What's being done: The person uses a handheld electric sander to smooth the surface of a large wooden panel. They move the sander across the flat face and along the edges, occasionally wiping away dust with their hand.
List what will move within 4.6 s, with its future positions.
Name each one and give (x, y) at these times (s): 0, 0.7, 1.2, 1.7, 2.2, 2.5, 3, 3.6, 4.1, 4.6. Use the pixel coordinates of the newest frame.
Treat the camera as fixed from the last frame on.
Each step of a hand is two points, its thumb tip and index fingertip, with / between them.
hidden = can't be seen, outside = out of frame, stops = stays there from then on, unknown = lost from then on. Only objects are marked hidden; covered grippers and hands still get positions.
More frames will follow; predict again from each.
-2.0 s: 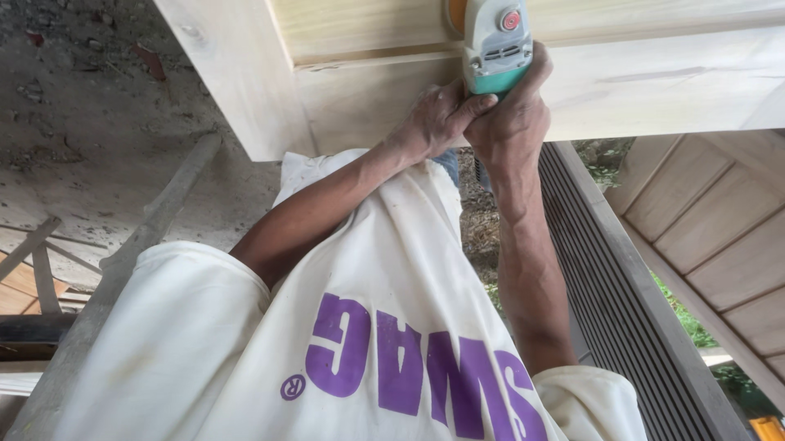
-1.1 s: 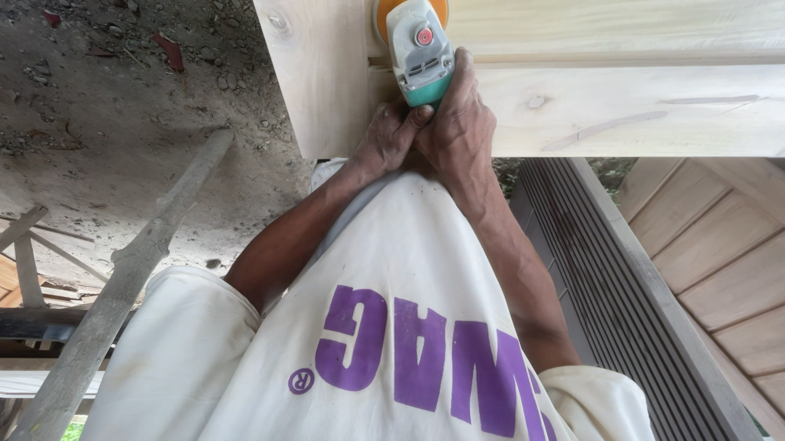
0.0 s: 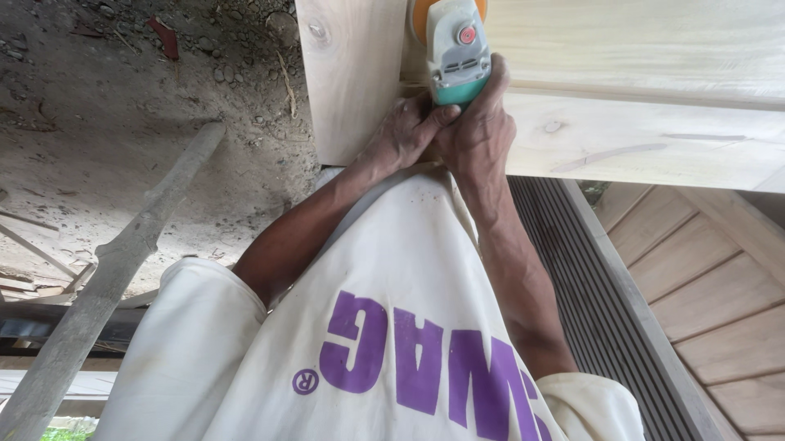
teal and grey electric sander with orange disc: (460, 80) (473, 35) (468, 54) (456, 72) (463, 89) (539, 84) (469, 69) (475, 47) outside outside
left hand: (455, 109)/(449, 112) (464, 64)/(455, 72) (460, 85)/(453, 84) (452, 102)/(449, 95) (461, 116)/(455, 104) (520, 119)/(502, 113) (464, 98)/(459, 102) (470, 77)/(465, 76) (477, 31)/(469, 48) outside/(466, 20)
right hand: (444, 97)/(500, 58) (441, 54)/(511, 6) (440, 69)/(505, 28) (434, 94)/(497, 49) (446, 111)/(504, 68) (504, 91)/(564, 78) (457, 90)/(509, 47) (449, 66)/(515, 19) (448, 18)/outside outside

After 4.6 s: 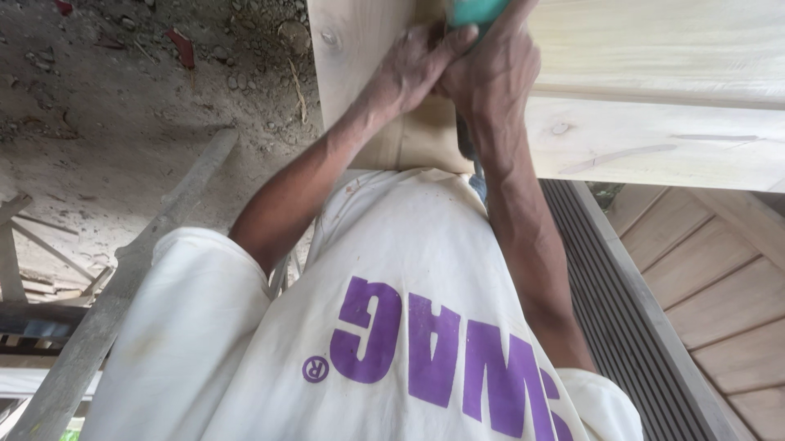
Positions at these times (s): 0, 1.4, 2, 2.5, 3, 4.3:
teal and grey electric sander with orange disc: (476, 11) (461, 107) (686, 110) (627, 91) (659, 102) (499, 28)
left hand: (468, 39)/(453, 55) (457, 135)/(455, 120) (449, 54)/outside (488, 9)/(472, 26) (514, 5)/outside (474, 63)/(472, 55)
right hand: (442, 28)/outside (450, 126)/(500, 87) (644, 126)/(707, 110) (597, 86)/(667, 75) (624, 103)/(696, 90) (456, 47)/outside

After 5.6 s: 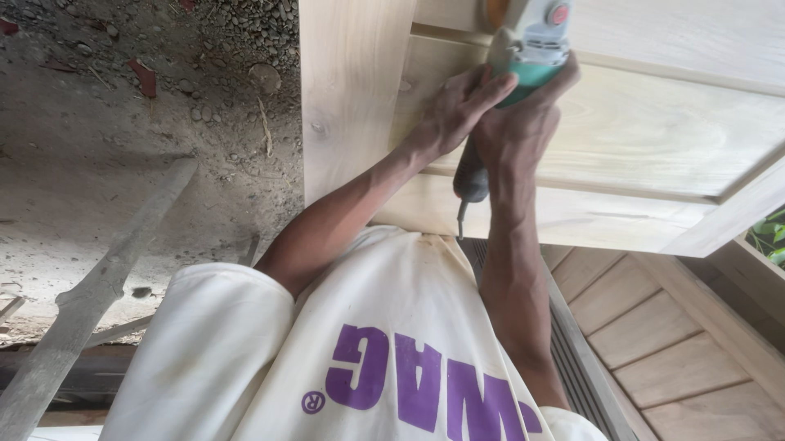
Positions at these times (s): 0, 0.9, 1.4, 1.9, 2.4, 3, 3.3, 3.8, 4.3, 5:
teal and grey electric sander with orange disc: (527, 69) (454, 62) outside outside outside outside outside outside outside outside
left hand: (506, 86)/(503, 90) (432, 74)/(428, 94) outside/(463, 11) outside outside outside/(712, 1) outside/(769, 23) (702, 26)/outside outside (692, 45)/outside
right hand: (484, 70)/(556, 54) (410, 70)/(491, 35) outside outside outside outside outside outside outside outside

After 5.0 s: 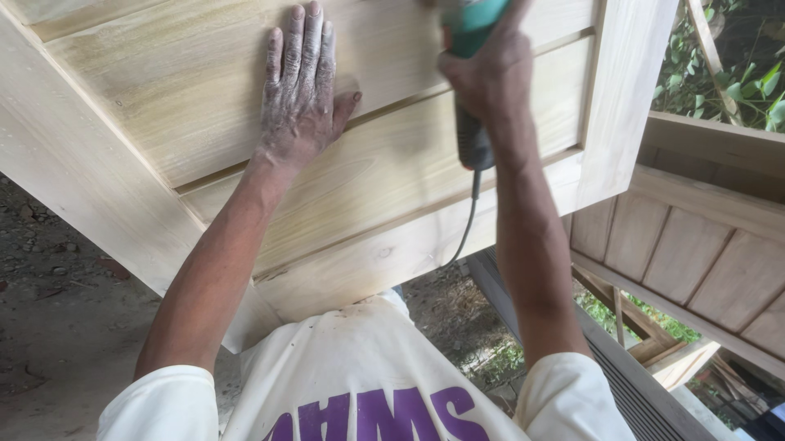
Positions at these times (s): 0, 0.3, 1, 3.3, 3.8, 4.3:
teal and grey electric sander with orange disc: (473, 29) (434, 41) (538, 86) (503, 93) (526, 108) hidden
left hand: (361, 92)/(320, 24) (294, 84)/(223, 13) (269, 68)/(193, 2) (314, 83)/(246, 6) (309, 80)/(260, 10) (303, 82)/(253, 15)
right hand: (453, 46)/outside (415, 66)/(468, 8) (537, 21)/(545, 21) (485, 47)/(501, 25) (519, 42)/(524, 33) unknown

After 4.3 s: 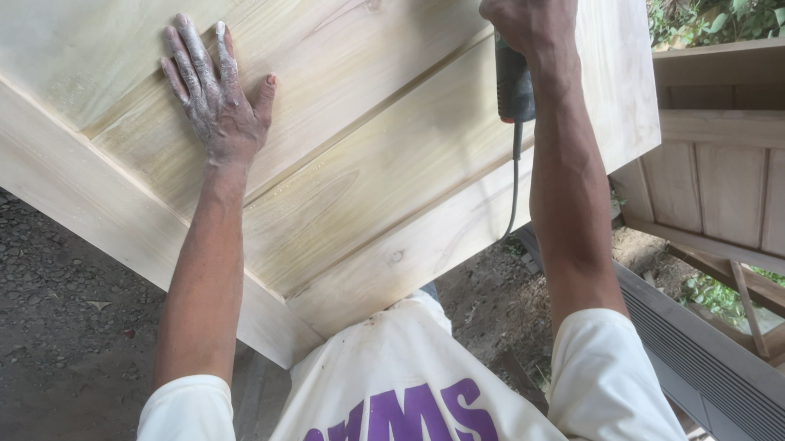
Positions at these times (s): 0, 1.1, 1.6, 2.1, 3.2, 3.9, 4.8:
teal and grey electric sander with orange disc: hidden (499, 30) (487, 12) (247, 152) outside (322, 119) (325, 123)
left hand: (274, 77)/(221, 27) (236, 98)/(150, 76) (273, 103)/(204, 76) (258, 167)/(272, 153) outside/(548, 10) (321, 145)/(339, 127) (326, 145)/(341, 129)

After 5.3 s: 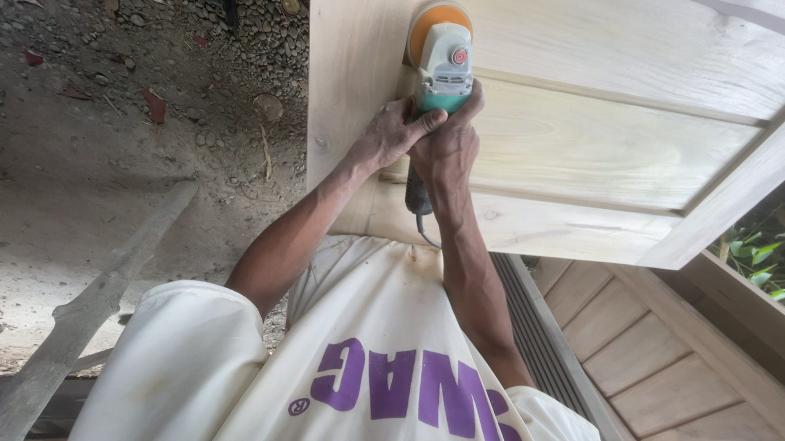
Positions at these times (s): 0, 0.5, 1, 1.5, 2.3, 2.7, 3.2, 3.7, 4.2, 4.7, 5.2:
teal and grey electric sander with orange disc: (443, 98) (470, 44) (491, 4) (472, 94) (496, 85) (632, 121) (718, 156) (774, 153) (706, 104) (493, 50) (519, 65)
left hand: (441, 118)/(430, 114) (467, 64)/(450, 69) (487, 23)/(475, 26) (472, 120)/(458, 114) (499, 110)/(480, 109) (513, 45)/outside (591, 52)/outside (632, 107)/(639, 35) (622, 148)/(608, 120) (482, 83)/(477, 78) (516, 93)/(509, 89)
right hand: (410, 109)/(475, 79) (433, 55)/(506, 24) (460, 15)/outside (438, 111)/(506, 84) (468, 104)/(539, 73) (591, 133)/(667, 117) (681, 158)/(754, 154) (732, 157)/outside (660, 118)/(735, 104) (456, 71)/(534, 37) (495, 86)/(569, 45)

